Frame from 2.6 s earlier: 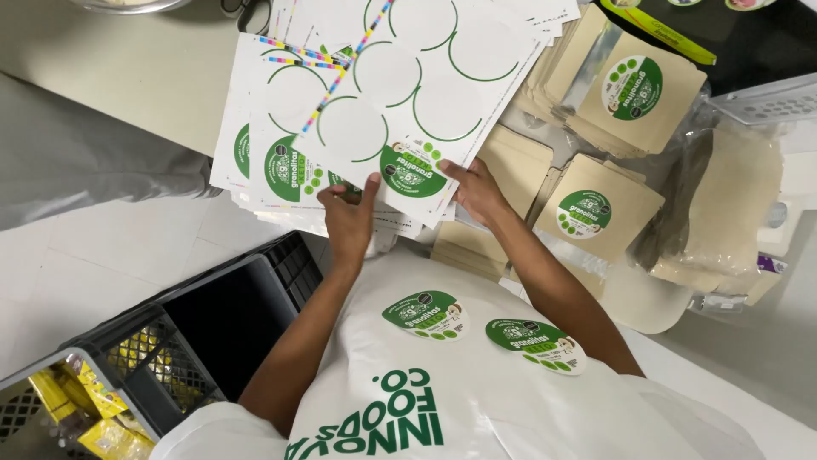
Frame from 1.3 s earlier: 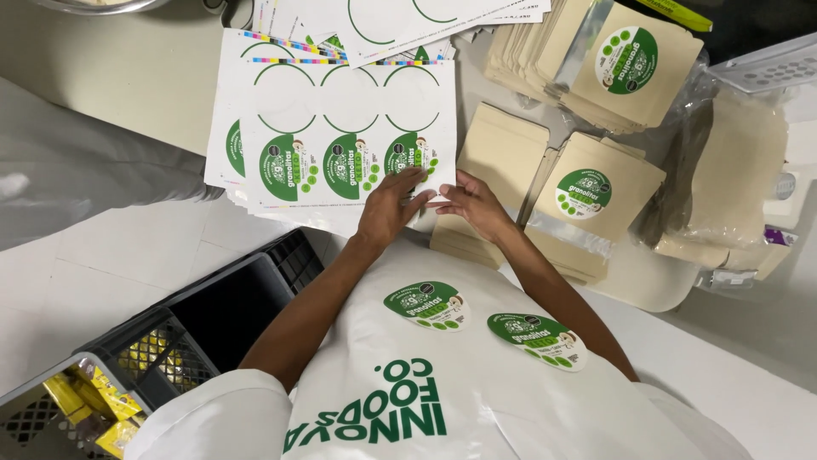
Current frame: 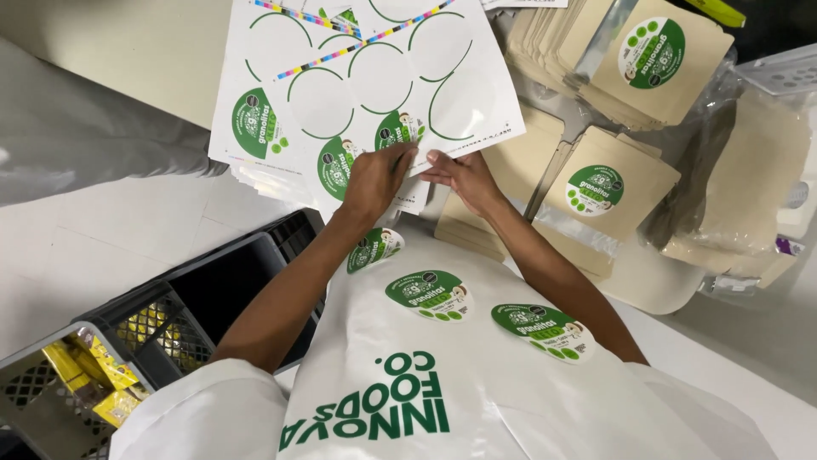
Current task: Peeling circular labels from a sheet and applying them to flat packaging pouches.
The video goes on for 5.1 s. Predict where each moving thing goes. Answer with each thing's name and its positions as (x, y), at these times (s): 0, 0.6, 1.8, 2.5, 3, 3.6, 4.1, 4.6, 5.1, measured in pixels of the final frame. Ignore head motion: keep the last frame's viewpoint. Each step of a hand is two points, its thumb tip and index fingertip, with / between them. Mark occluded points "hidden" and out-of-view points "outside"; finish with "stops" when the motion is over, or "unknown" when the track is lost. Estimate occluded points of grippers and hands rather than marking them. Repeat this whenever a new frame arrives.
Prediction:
white label sheet: (402, 102) (452, 90) outside (513, 19) stops
round green label: (374, 249) (374, 249) (374, 249) (374, 249) (374, 249) (374, 249) (440, 235) (529, 160) (523, 154)
round green label: (398, 133) (486, 263) (497, 270) stops
round green label: (341, 167) (394, 147) (379, 65) (525, 167) (522, 157) (544, 158) (628, 183) stops
kraft paper pouch: (513, 166) (513, 166) (513, 166) (513, 166) (540, 166) (561, 162) (645, 195) stops
kraft paper pouch: hidden hidden hidden hidden hidden hidden (547, 166) (547, 166) (530, 165)
left hand: (411, 156)/(416, 149) (484, 271)/(479, 272) (354, 100)/(350, 75) (514, 153)/(501, 156) (503, 126)/(518, 94) (530, 102)/(524, 94) (478, 109)/(474, 111) (520, 151)/(504, 153) (511, 144)/(497, 129)
right hand: (428, 156)/(426, 150) (490, 153)/(490, 153) (476, 46)/(463, 75) (548, 173)/(549, 176) (544, 159)/(558, 145) (570, 184)/(578, 179) (449, 228)/(448, 225) (554, 167)/(555, 171) (549, 159)/(558, 170)

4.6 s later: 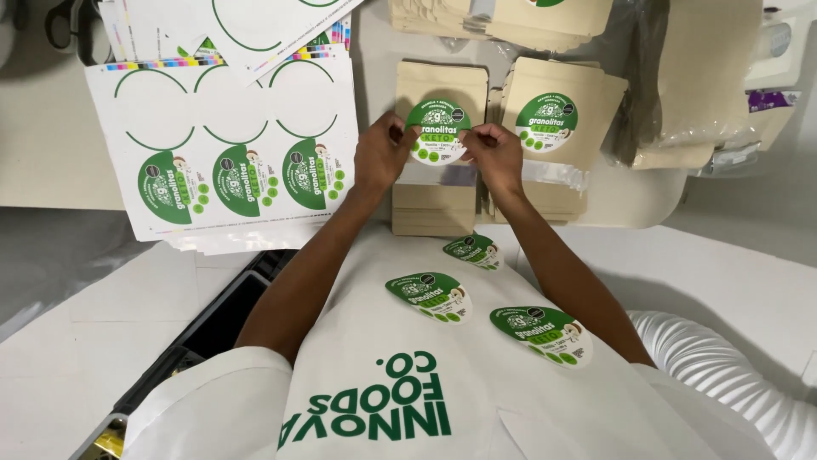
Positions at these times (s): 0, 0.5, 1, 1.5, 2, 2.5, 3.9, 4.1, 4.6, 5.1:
round green label: (429, 296) (429, 296) (429, 296) (429, 296) (429, 296) (429, 296) (423, 295) (461, 205) (442, 133) (439, 130)
round green label: (438, 132) (439, 124) (440, 124) (554, 131) (554, 131) (554, 131) hidden hidden hidden hidden
round green label: (472, 252) (472, 252) (472, 252) (472, 252) (459, 148) (440, 126) (543, 121) stops
kraft paper pouch: (438, 143) (440, 136) (442, 136) (555, 141) (555, 141) (555, 141) hidden hidden hidden hidden
kraft paper pouch: hidden hidden hidden (441, 136) (441, 136) (439, 134) (544, 134) stops
left hand: (419, 128)/(406, 135) (419, 119)/(401, 108) (409, 73)/(401, 71) (424, 212)/(425, 207) (444, 125)/(427, 135) (416, 114)/(407, 117) (416, 248)/(414, 243) (414, 175)/(415, 194) (427, 110)/(417, 117) (413, 97)/(407, 74)
right hand: (460, 133)/(465, 136) (463, 121)/(477, 130) (465, 148)/(494, 107) (503, 200)/(504, 195) (481, 136)/(488, 134) (462, 113)/(467, 111) (429, 276)/(437, 273) (474, 176)/(468, 180) (468, 118)/(472, 121) (425, 155)/(416, 122)

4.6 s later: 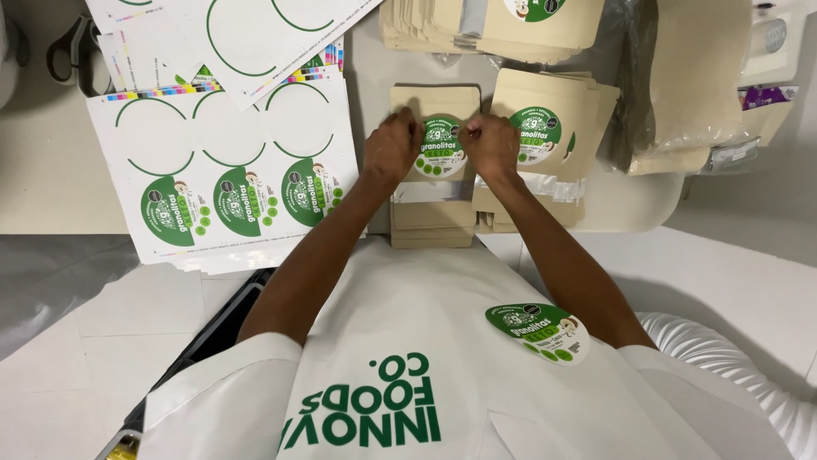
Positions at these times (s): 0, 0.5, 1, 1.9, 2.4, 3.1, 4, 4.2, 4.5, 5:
white label sheet: (223, 169) (223, 169) (223, 169) (223, 169) (223, 169) (223, 169) (223, 169) (233, 175) (251, 182) (301, 186)
round green label: (537, 332) (537, 332) (537, 332) (537, 332) (470, 181) (437, 148) (515, 138) (540, 156) stops
round green label: (438, 146) (435, 143) (443, 144) (548, 143) (548, 143) (548, 143) hidden hidden hidden hidden
round green label: (311, 190) (311, 190) (311, 190) (311, 190) (311, 190) (311, 190) (311, 190) (303, 203) (322, 209) (348, 215)
round green label: (245, 201) (245, 201) (245, 201) (245, 201) (245, 201) (245, 201) (245, 201) (242, 209) (264, 217) (306, 222)
round green label: (175, 210) (175, 210) (175, 210) (175, 210) (175, 210) (175, 210) (175, 210) (171, 215) (195, 227) (240, 231)
kraft paper pouch: (435, 157) (438, 158) (443, 151) (548, 153) (548, 153) (548, 153) hidden hidden hidden hidden
kraft paper pouch: hidden hidden hidden (439, 158) (439, 158) (437, 157) (517, 149) (532, 171) stops
left hand: (422, 127)/(412, 133) (408, 113)/(401, 90) (398, 114)/(390, 95) (479, 287)/(489, 283) (435, 156)/(448, 166) (420, 133)/(417, 128) (376, 201)/(359, 139) (358, 247)/(358, 200) (377, 233)/(379, 228) (373, 220)/(375, 210)
right hand: (463, 132)/(466, 134) (421, 170)/(411, 138) (471, 176)/(480, 187) (539, 287)/(545, 328) (495, 173)/(502, 174) (457, 145)/(467, 148) (556, 150)/(567, 136) (567, 150)/(588, 136) (411, 186)/(395, 214) (392, 225)/(385, 211)

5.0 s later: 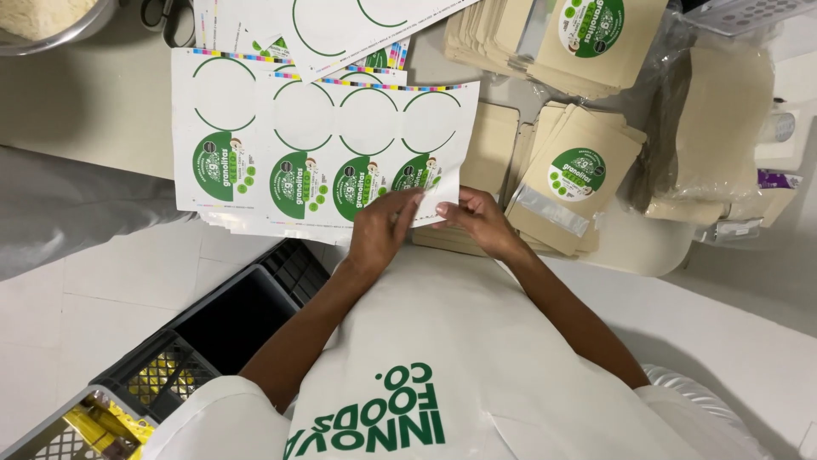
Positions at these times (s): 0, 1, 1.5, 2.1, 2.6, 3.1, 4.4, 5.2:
white label sheet: (364, 153) (450, 136) (456, 114) (480, 73) (411, 25) outside (357, 7) (357, 7)
round green label: (415, 179) (529, 312) stops
round green label: (360, 188) (437, 172) (439, 311) (421, 295) stops
round green label: (297, 185) (381, 206) (404, 173) (402, 149) (279, 99) (286, 133) (470, 151) (563, 144)
kraft paper pouch: (488, 153) (488, 153) (488, 153) (488, 153) (488, 153) (488, 153) (470, 163) (564, 155)
left hand: (420, 199)/(423, 191) (449, 190)/(450, 182) (411, 340)/(443, 306) (418, 179)/(417, 163) (232, 119)/(238, 111) (273, 154)/(270, 137) (444, 135)/(445, 106) (433, 185)/(432, 172)
right hand: (435, 209)/(428, 196) (463, 185)/(457, 167) (467, 176)/(473, 157) (443, 171)/(441, 150) (424, 89)/(430, 69) (367, 20)/(369, 19) (483, 144)/(497, 126) (586, 182)/(606, 173)

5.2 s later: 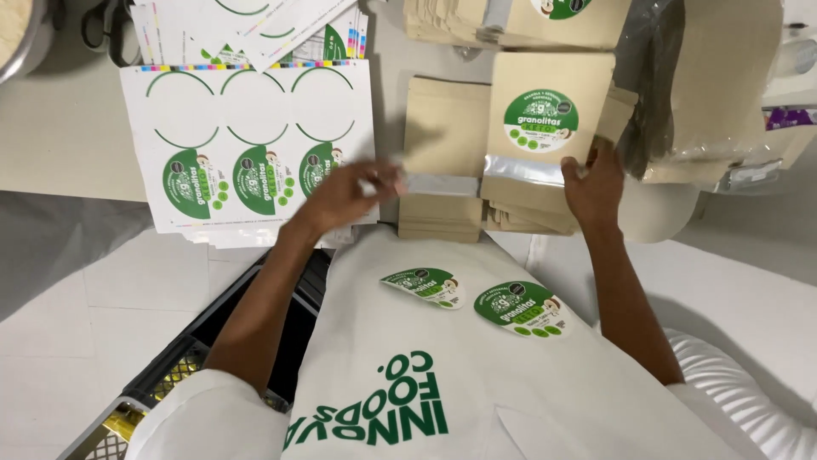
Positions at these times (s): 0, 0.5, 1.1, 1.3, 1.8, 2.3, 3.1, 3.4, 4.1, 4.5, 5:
round green label: (521, 309) (521, 309) (521, 309) (521, 309) (521, 309) (521, 309) (457, 158) (449, 143) (446, 145) (492, 135) (555, 148)
round green label: (423, 286) (417, 207) (448, 136) (446, 139) (448, 140) (545, 138) (553, 141) (553, 141) (553, 141) (553, 141) hidden
kraft paper pouch: (444, 151) (444, 151) (444, 151) (448, 142) (451, 144) (548, 149) (555, 151) (555, 151) (555, 151) (555, 151) hidden
kraft paper pouch: hidden hidden hidden hidden hidden (447, 154) (447, 154) (447, 154) (445, 156) (493, 143) (554, 158)
left hand: (396, 190)/(396, 174) (418, 183)/(417, 168) (428, 130)/(421, 134) (429, 130)/(415, 120) (411, 105)/(416, 71) (440, 142)/(429, 119) (439, 138)/(432, 145) (430, 129)/(421, 135) (405, 110)/(415, 75) (389, 156)/(380, 108) (372, 202)/(335, 156)
right hand: (568, 160)/(590, 147) (429, 185)/(434, 185) (474, 134)/(481, 136) (475, 134)/(482, 140) (450, 183)/(458, 147) (569, 158)/(593, 143) (477, 148)/(481, 148) (466, 133)/(471, 134) (442, 204)/(434, 176) (530, 159)/(534, 153) (469, 164)/(471, 155)

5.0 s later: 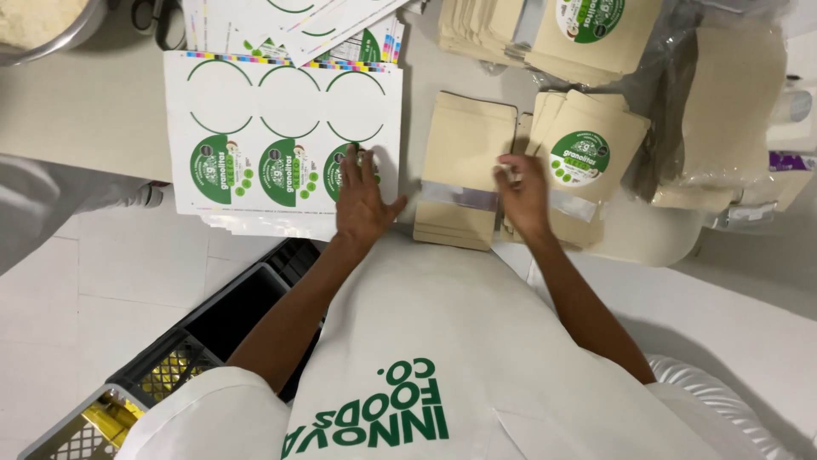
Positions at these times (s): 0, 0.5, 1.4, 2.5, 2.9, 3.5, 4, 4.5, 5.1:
white label sheet: (283, 137) (287, 139) (348, 121) (388, 111) (385, 113) (408, 41) (338, 5) outside outside
round green label: (351, 172) (356, 169) (325, 146) (447, 319) stops
round green label: (288, 172) (298, 178) (360, 176) (269, 167) (355, 295) stops
round green label: (222, 169) (232, 181) hidden (353, 194) (349, 186) (330, 126) (242, 129) (286, 134) (452, 170)
left hand: (402, 199)/(369, 152) (389, 195)/(387, 180) (302, 142)/(302, 133) (261, 174)/(271, 166) (381, 216)/(360, 190) (354, 186)/(350, 167) (198, 156)/(205, 139) (267, 186)/(253, 164) (430, 151)/(425, 155)
right hand: (496, 170)/(499, 161) (423, 174)/(400, 195) (465, 176)/(462, 172) (464, 164)/(457, 147) (405, 169)/(397, 175) (361, 172)/(357, 156) (387, 55)/(391, 53) outside (471, 162)/(474, 169)

